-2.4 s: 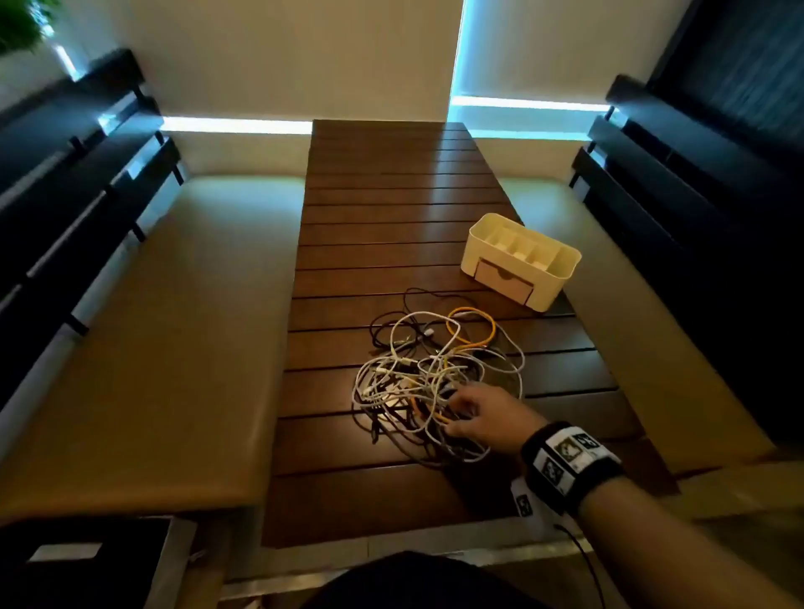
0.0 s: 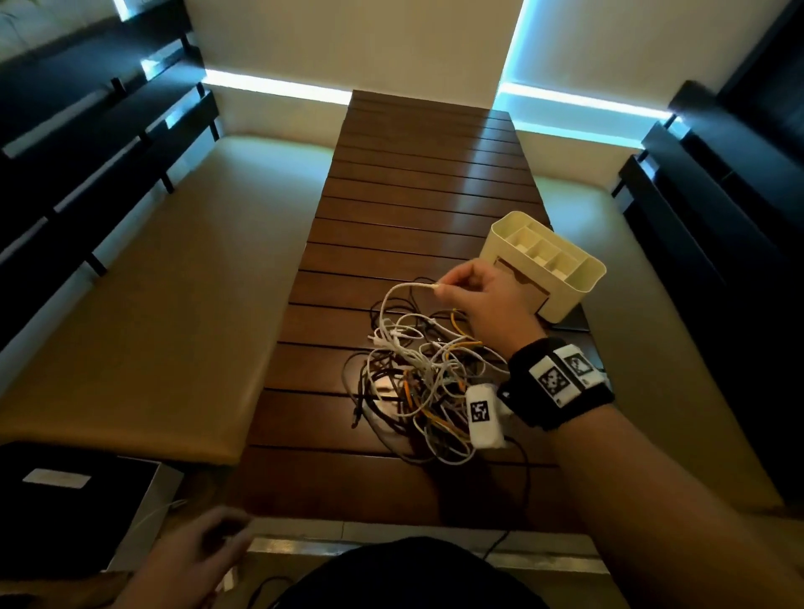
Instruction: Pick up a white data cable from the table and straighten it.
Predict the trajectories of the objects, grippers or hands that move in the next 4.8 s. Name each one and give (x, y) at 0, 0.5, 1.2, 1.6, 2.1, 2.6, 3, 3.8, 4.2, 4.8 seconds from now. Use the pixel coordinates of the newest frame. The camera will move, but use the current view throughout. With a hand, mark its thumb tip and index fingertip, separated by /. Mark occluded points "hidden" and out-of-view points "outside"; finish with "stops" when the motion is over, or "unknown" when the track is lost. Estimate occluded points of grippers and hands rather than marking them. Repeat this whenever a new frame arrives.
white data cable: hidden (432, 307) (427, 324) (398, 331) (435, 276) (420, 252) (397, 310) (424, 269) (435, 312) (443, 282)
tangle of white, black and orange cables: (425, 370) (425, 370) (425, 370) (425, 370) (425, 370) (430, 362) (435, 360) (446, 382) stops

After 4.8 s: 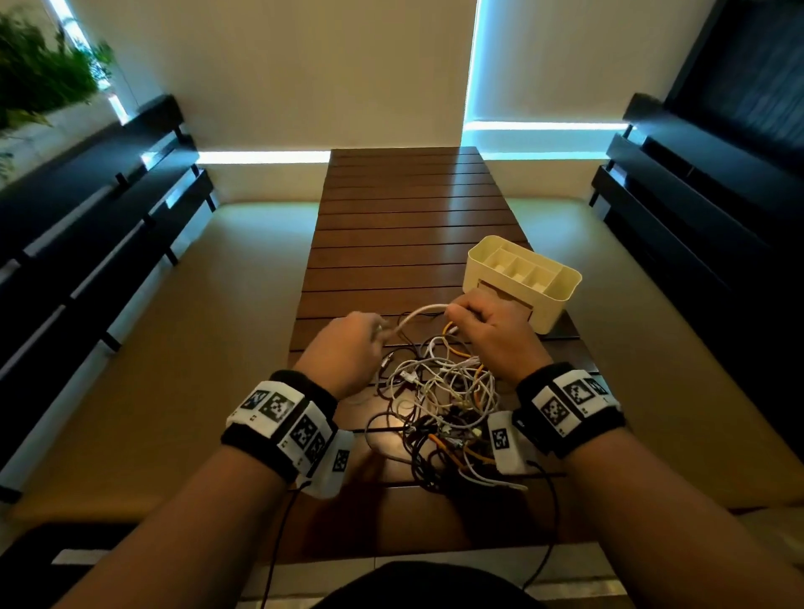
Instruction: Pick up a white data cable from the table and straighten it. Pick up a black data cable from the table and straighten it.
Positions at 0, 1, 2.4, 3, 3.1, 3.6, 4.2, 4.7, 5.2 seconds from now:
white data cable: (418, 311) (401, 307) (402, 277) (401, 309) (400, 293) (403, 229) (438, 309) (418, 396) (371, 381)
left hand: (387, 327)/(394, 331) (366, 289)/(367, 292) (387, 263)/(390, 292) (393, 288)/(404, 290) (409, 293)/(411, 315) (350, 252)/(359, 279) (437, 301)/(441, 330) (408, 284)/(419, 304) (361, 264)/(373, 281)
right hand: (451, 305)/(446, 316) (435, 309)/(432, 318) (419, 298)/(415, 313) (416, 304)/(415, 312) (415, 294)/(411, 301) (447, 299)/(449, 307) (455, 315)/(449, 302) (469, 383)/(478, 395) (482, 398)/(496, 410)

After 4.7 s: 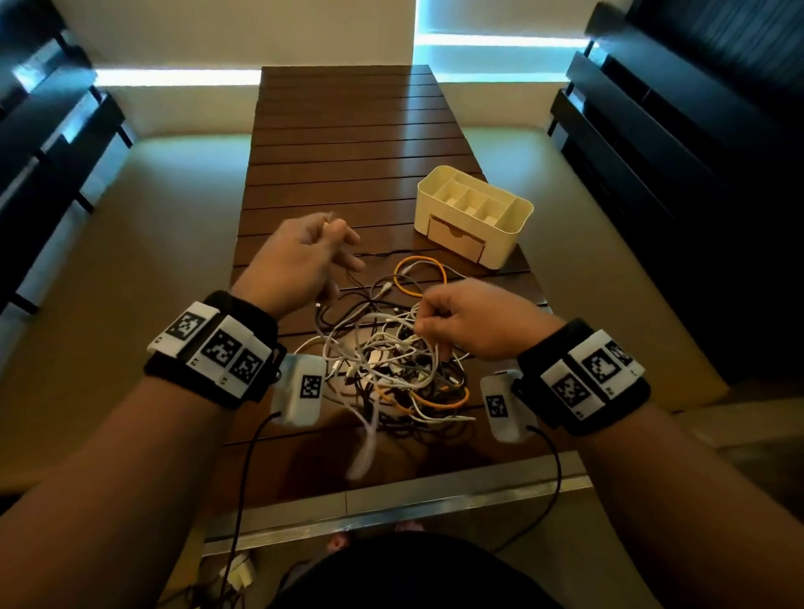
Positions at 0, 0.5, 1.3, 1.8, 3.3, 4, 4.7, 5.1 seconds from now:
white data cable: (358, 339) (307, 328) (330, 345) (288, 356) (300, 357) (308, 371) stops
white data cable: hidden hidden hidden hidden hidden hidden (414, 381) (406, 331)
left hand: (340, 217)/(355, 240) (283, 196)/(300, 217) (329, 255)/(356, 254) (290, 260)/(317, 257) (304, 258)/(321, 255) (314, 275)/(330, 271) (320, 275)/(337, 271) (311, 273)/(320, 271)
right hand: (411, 322)/(420, 334) (426, 337)/(440, 347) (345, 371)/(336, 365) (345, 352)/(335, 338) (422, 312)/(423, 293) (429, 405)/(428, 407) (426, 397)/(424, 393) (425, 328)/(406, 324)

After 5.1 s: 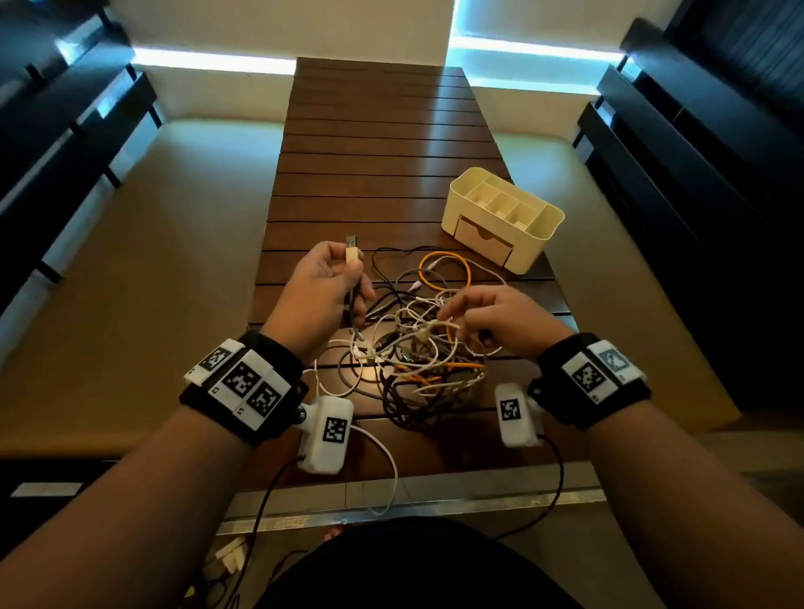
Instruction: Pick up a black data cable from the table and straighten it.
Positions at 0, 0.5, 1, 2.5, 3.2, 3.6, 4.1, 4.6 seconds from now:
white data cable: (342, 358) (355, 342) (332, 370) (341, 381) (335, 350) (331, 352) (338, 379) (333, 361)
white data cable: (440, 325) (408, 285) (382, 300) (403, 316) (385, 277) (374, 307) (401, 288) (391, 262)
left hand: (355, 260)/(364, 259) (373, 266)/(370, 263) (373, 267)/(387, 266) (411, 309)/(423, 303) (371, 235)/(384, 239) (338, 225)/(345, 256) (399, 294)/(390, 310) (359, 263)/(366, 287)
right hand: (459, 324)/(441, 319) (413, 313)/(404, 264) (398, 323)/(378, 291) (391, 279)/(389, 280) (392, 310)/(392, 324) (404, 302)/(403, 311) (410, 289)/(410, 279) (422, 283)/(413, 299)

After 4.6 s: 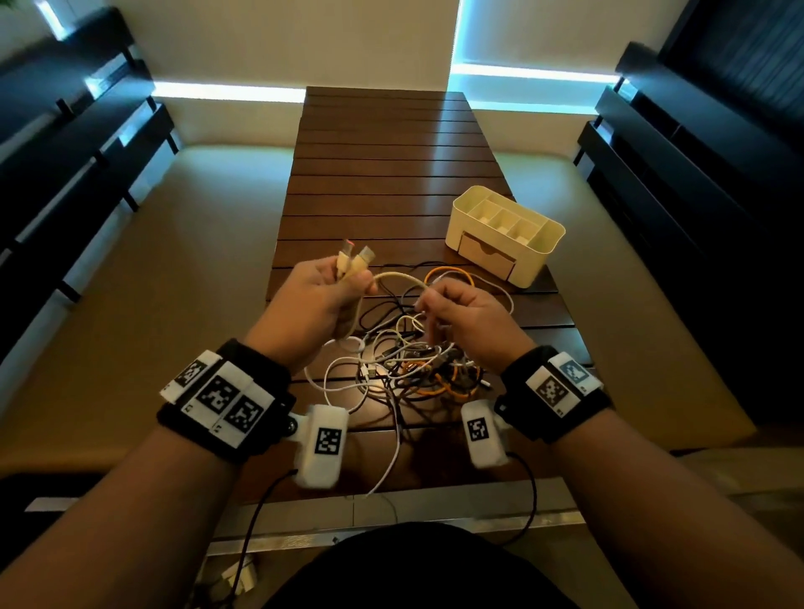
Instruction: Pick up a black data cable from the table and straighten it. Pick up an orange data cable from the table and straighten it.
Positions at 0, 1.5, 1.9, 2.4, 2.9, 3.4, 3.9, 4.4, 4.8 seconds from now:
white data cable: (342, 370) (346, 403) (331, 368) (336, 387) (337, 363) (327, 364) (335, 374) (323, 358) (321, 357)
white data cable: (396, 275) (388, 307) (386, 285) (371, 329) (382, 269) (388, 284) (386, 282) (373, 295) (385, 302)
left hand: (366, 276)/(373, 299) (388, 311)/(385, 330) (342, 260)/(342, 290) (330, 282)/(334, 305) (348, 237)/(355, 267) (309, 257)/(321, 274) (383, 274)/(380, 303) (316, 244)/(323, 273) (348, 240)/(363, 223)
right hand: (426, 295)/(417, 311) (388, 312)/(393, 313) (440, 337)/(435, 328) (402, 314)/(398, 317) (404, 299)/(404, 304) (422, 264)/(411, 270) (395, 285)/(393, 299) (430, 290)/(433, 300) (413, 278)/(411, 283)

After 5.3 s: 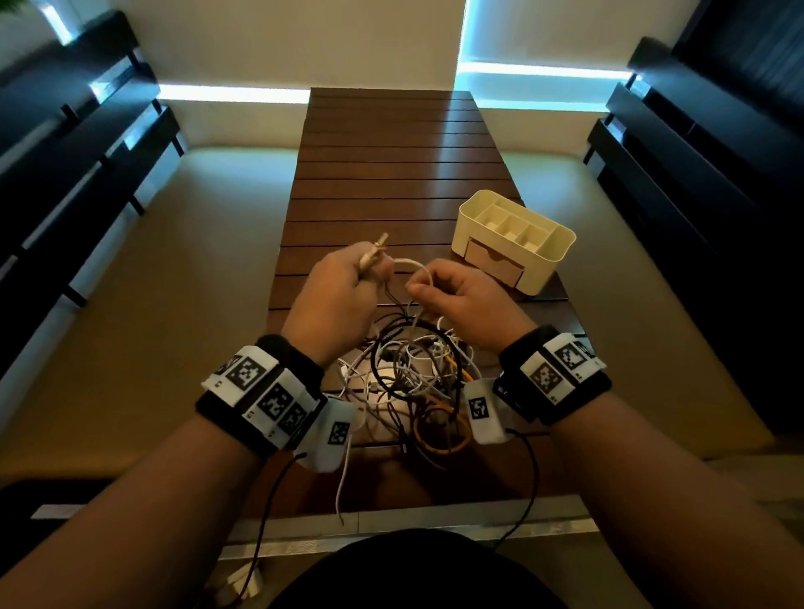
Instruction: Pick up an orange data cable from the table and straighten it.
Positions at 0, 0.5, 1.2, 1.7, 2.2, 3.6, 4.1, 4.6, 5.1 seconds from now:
white data cable: (352, 383) (334, 371) (330, 373) (341, 376) (353, 385) (320, 381) (350, 466) (331, 422) (306, 406)
white data cable: (410, 262) (401, 248) (377, 262) (387, 264) (402, 286) (397, 302) (403, 379) (389, 395) (347, 389)
left hand: (383, 259)/(391, 283) (353, 229)/(364, 253) (341, 248)/(354, 273) (320, 239)/(344, 265) (346, 252)/(363, 278) (331, 278)/(338, 304) (393, 365)/(383, 397) (361, 328)/(373, 353) (300, 296)/(313, 317)
right hand: (410, 286)/(407, 293) (432, 293)/(424, 289) (402, 290)/(394, 290) (433, 307)/(431, 306) (435, 299)/(434, 262) (440, 277)/(445, 282) (451, 406)/(456, 346) (398, 426)/(403, 439) (364, 423)/(384, 382)

